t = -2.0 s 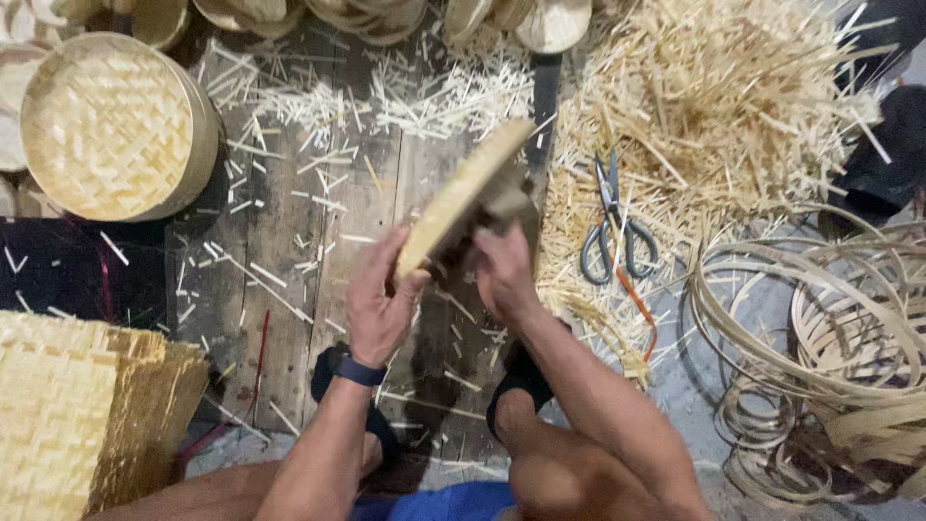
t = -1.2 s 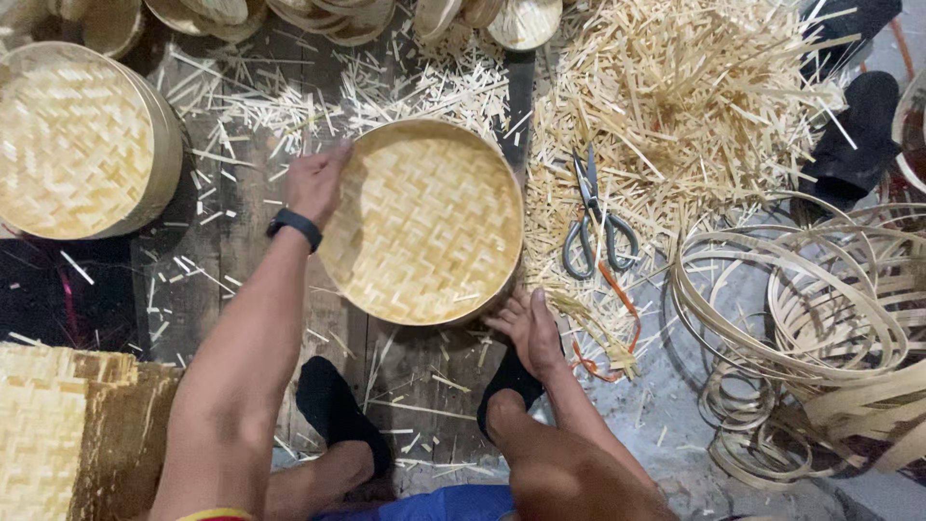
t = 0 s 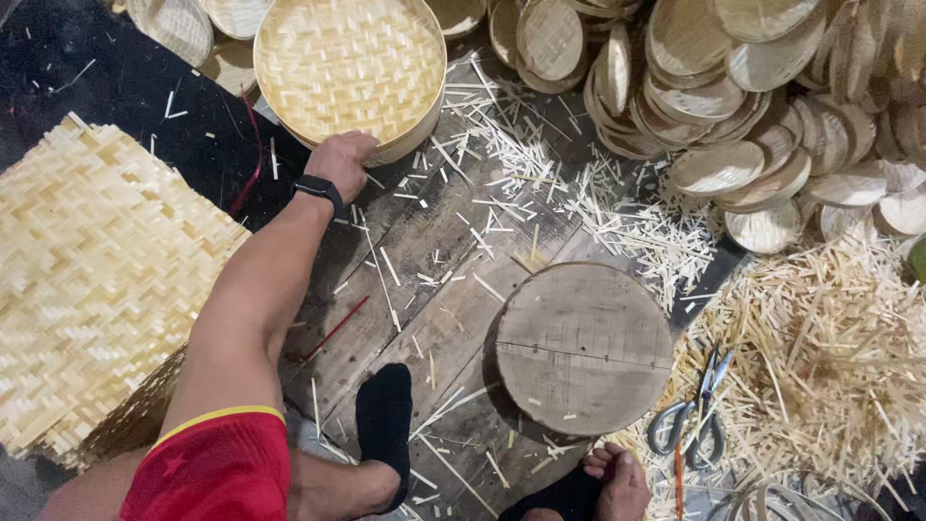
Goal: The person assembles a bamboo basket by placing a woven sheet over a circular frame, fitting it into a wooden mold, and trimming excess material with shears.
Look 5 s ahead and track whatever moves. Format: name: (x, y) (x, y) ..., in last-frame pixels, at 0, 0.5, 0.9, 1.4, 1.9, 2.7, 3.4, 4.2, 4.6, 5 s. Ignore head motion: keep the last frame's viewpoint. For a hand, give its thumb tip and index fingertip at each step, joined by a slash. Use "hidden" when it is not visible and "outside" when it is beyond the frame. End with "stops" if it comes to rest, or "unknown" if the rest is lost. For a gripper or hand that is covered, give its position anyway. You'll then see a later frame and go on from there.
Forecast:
round woven bamboo tray: (350, 61) (383, 105) stops
woven bamboo sheet: (101, 282) (101, 282) (101, 282) (44, 213) (242, 102) (575, 362) (616, 413) (578, 343) (582, 349) (582, 349)
thin bamboo hoop: hidden hidden hidden hidden hidden hidden hidden outside outside (774, 478)
left hand: (353, 162)/(372, 145) (354, 161)/(365, 141) (193, 352)/(99, 264) (109, 314)/(83, 300) (297, 271)/(301, 202) (503, 313)/(489, 291) (575, 472)/(583, 470) (511, 302)/(496, 274) (551, 306)/(527, 234) (682, 310)/(684, 351)
right hand: (629, 451)/(609, 444) (631, 447)/(610, 440) (607, 422)/(587, 428) (610, 426)/(594, 427) (628, 440)/(606, 433) (629, 442)/(673, 443) (550, 422)/(582, 387) outside outside outside

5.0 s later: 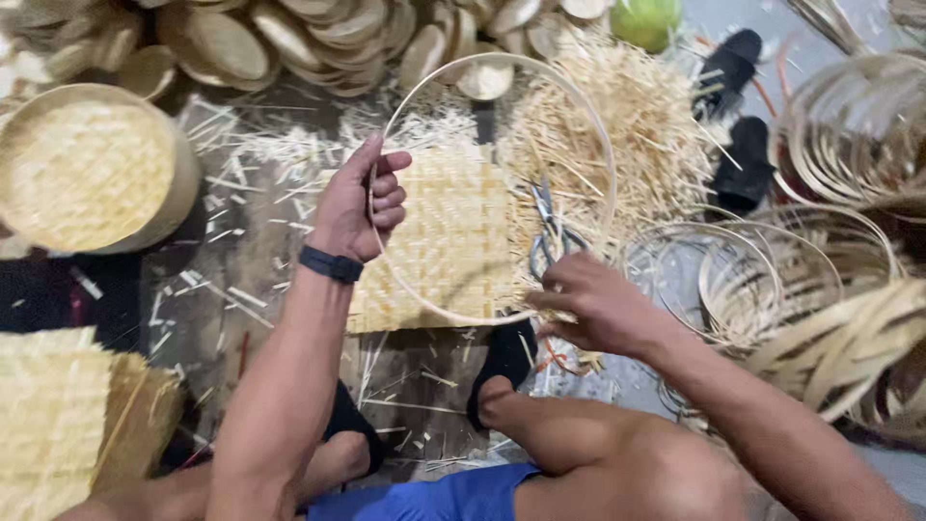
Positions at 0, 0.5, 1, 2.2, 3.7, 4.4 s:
woven bamboo sheet: (438, 239) (438, 239) (438, 239) (438, 239) (438, 239) (428, 261)
thin bamboo hoop: (492, 188) (439, 222) (430, 218) (406, 236) (412, 239) (420, 246)
left hand: (372, 134)/(407, 162) (305, 164)/(321, 188) (297, 187)/(307, 213) (328, 259)/(325, 249) (363, 205)/(345, 186) (419, 170)/(414, 180)
right hand: (541, 331)/(532, 290) (571, 137)/(547, 167) (565, 144)/(557, 186) (488, 241)/(494, 225) (398, 313)/(412, 250) (435, 175)/(435, 177)

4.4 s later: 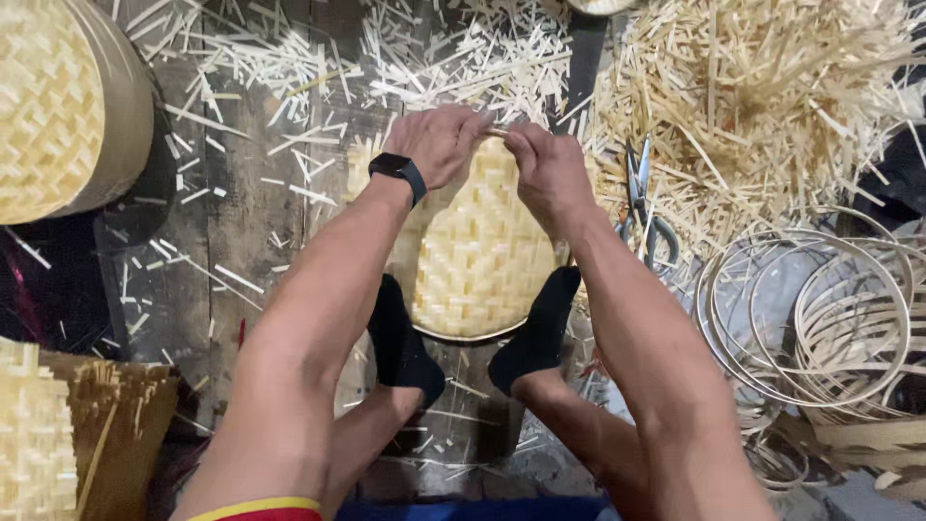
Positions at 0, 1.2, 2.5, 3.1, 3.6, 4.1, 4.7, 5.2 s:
woven bamboo sheet: (477, 239) (455, 227) (470, 240) (468, 254) (473, 265) (473, 265) (469, 254) (476, 256)
thin bamboo hoop: (475, 234) (455, 232) (471, 243) (469, 256) (473, 269) (473, 269) (469, 254) (476, 256)
gray-handled shears: (639, 210) (639, 210) (639, 210) (639, 210) (619, 214) (612, 236) (585, 255) (567, 227)
left hand: (486, 118)/(474, 127) (339, 148)/(347, 152) (348, 194)/(360, 192) (438, 291)/(375, 246) (541, 294)/(557, 286) (580, 331)/(599, 317) (515, 281)/(507, 221) (510, 296)/(520, 230)
right hand: (509, 132)/(507, 131) (565, 168)/(554, 168) (599, 225)/(567, 219) (501, 264)/(502, 205) (623, 235)/(645, 227) (599, 270)/(607, 257) (585, 286)/(619, 251) (578, 242)/(597, 224)

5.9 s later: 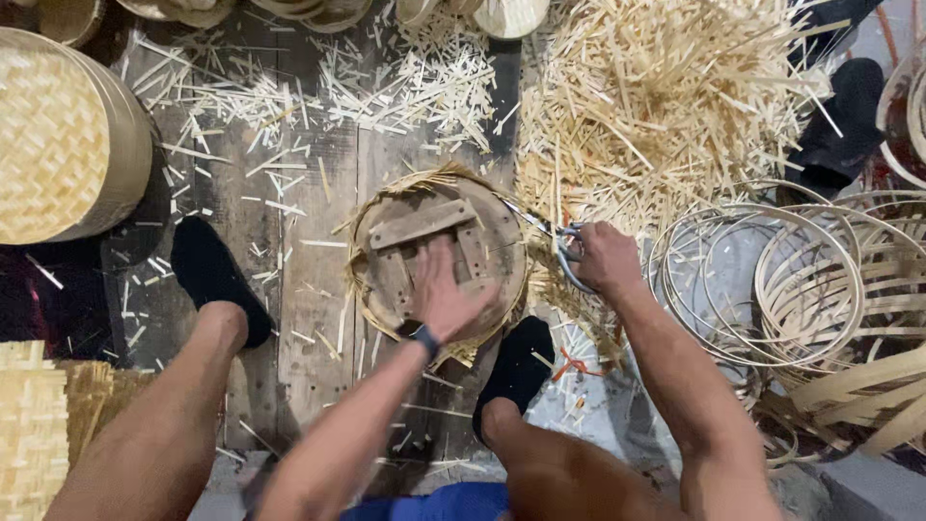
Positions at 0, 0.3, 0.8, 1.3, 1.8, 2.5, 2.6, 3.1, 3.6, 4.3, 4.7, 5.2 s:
round wooden mold: (438, 258) (437, 263) (435, 263) (432, 270) (429, 266) (427, 264) (426, 265) (424, 264) (422, 266) (429, 267) stops
woven bamboo sheet: (438, 258) (437, 263) (435, 263) (432, 270) (429, 266) (427, 264) (426, 265) (424, 264) (422, 266) (429, 267) stops
thin bamboo hoop: (438, 258) (437, 264) (435, 263) (432, 270) (429, 266) (427, 264) (426, 265) (424, 264) (422, 266) (429, 267) stops
gray-handled shears: (557, 236) (521, 217) (530, 223) (547, 231) (549, 246) (512, 224) (516, 226) (522, 227) (524, 232) (526, 235) (542, 245) (542, 240)
left hand: (493, 297)/(460, 241) (495, 286)/(452, 235) (479, 319)/(461, 252) (455, 314)/(459, 256) (485, 284)/(442, 223) (473, 311)/(465, 238) (466, 313)/(468, 242) (452, 324)/(469, 262) (482, 299)/(447, 247) (448, 342)/(462, 274) (430, 341)/(462, 285) (416, 333)/(448, 307)
right hand: (570, 248)/(582, 235) (534, 233)/(554, 213) (542, 239)/(565, 216) (563, 247)/(573, 240) (554, 256)/(572, 244) (522, 240)/(545, 203) (535, 239)/(553, 232) (537, 244)/(556, 238) (543, 234)/(550, 227) (551, 232)/(565, 241) (562, 252)/(566, 238) (556, 253)/(568, 240)

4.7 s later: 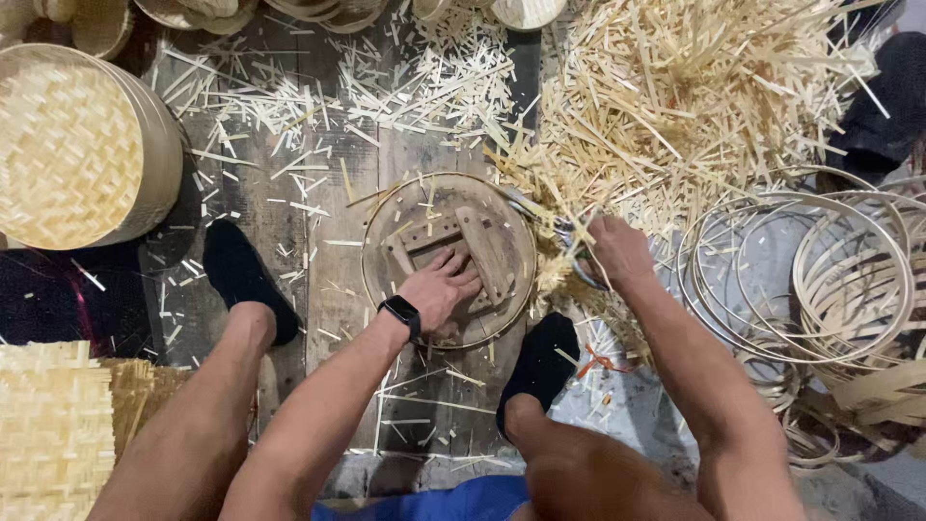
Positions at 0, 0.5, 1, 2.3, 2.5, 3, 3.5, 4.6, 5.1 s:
round wooden mold: (449, 260) (445, 263) (444, 264) (455, 263) (455, 263) (452, 266) (440, 265) (452, 227) (508, 237)
woven bamboo sheet: (449, 260) (445, 263) (444, 264) (455, 263) (455, 263) (452, 265) (439, 265) (447, 229) (419, 195)
thin bamboo hoop: (449, 260) (445, 263) (444, 264) (455, 263) (455, 263) (452, 265) (439, 265) (447, 229) (419, 195)
gray-handled shears: (564, 234) (565, 230) (612, 207) (615, 209) (606, 215) stops
left hand: (449, 331)/(480, 276) (434, 323)/(467, 298) (438, 325)/(465, 300) (488, 178)/(483, 166) (501, 188)/(490, 186) (478, 183)/(456, 185) (377, 208)/(370, 207) (398, 270)/(402, 275) (395, 252)/(372, 211)
right hand: (584, 242)/(589, 227) (578, 243)/(591, 230) (590, 218)/(602, 243) (603, 259)/(622, 237) (519, 269)/(530, 265) (526, 273)/(528, 274) (517, 292)/(528, 281) (509, 250)/(528, 227) (591, 226)/(543, 196)

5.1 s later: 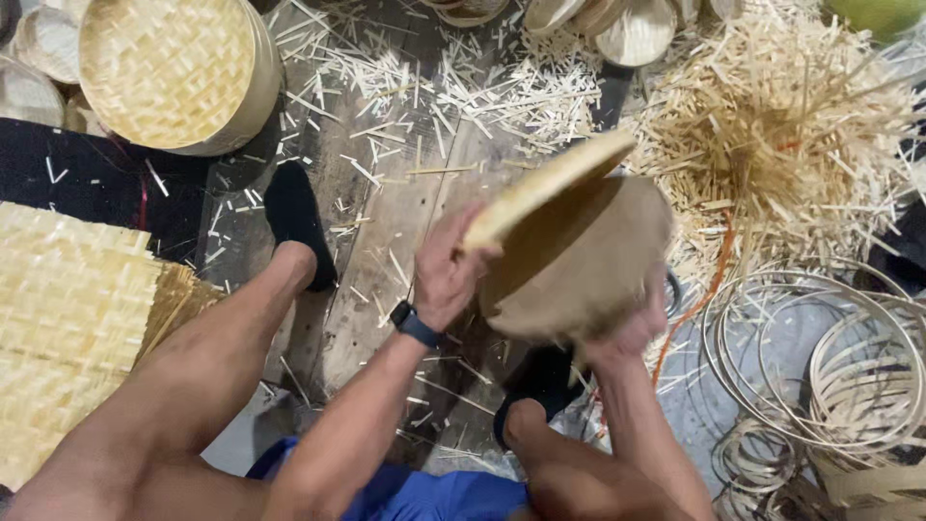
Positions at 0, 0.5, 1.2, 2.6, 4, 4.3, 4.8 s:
round wooden mold: (582, 260) (594, 247) hidden (481, 195) stops
woven bamboo sheet: (547, 195) (489, 194) (509, 168) (193, 74) stops
thin bamboo hoop: (547, 195) (489, 194) (509, 168) (193, 74) stops
woven bamboo sheet: (65, 326) (65, 326) (65, 326) (65, 326) (522, 230) (520, 229) (578, 261)
left hand: (483, 244)/(473, 203) (404, 117)/(394, 145) (479, 269)/(489, 257) (89, 162)/(67, 106) (431, 217)/(423, 214) (431, 217)/(416, 209) (537, 321)/(538, 312)
right hand: (660, 270)/(616, 235) (601, 300)/(562, 276) (551, 321)/(540, 327) (546, 306)/(540, 312) (578, 267)/(588, 260) (511, 277)/(528, 239) (501, 285)/(511, 243)

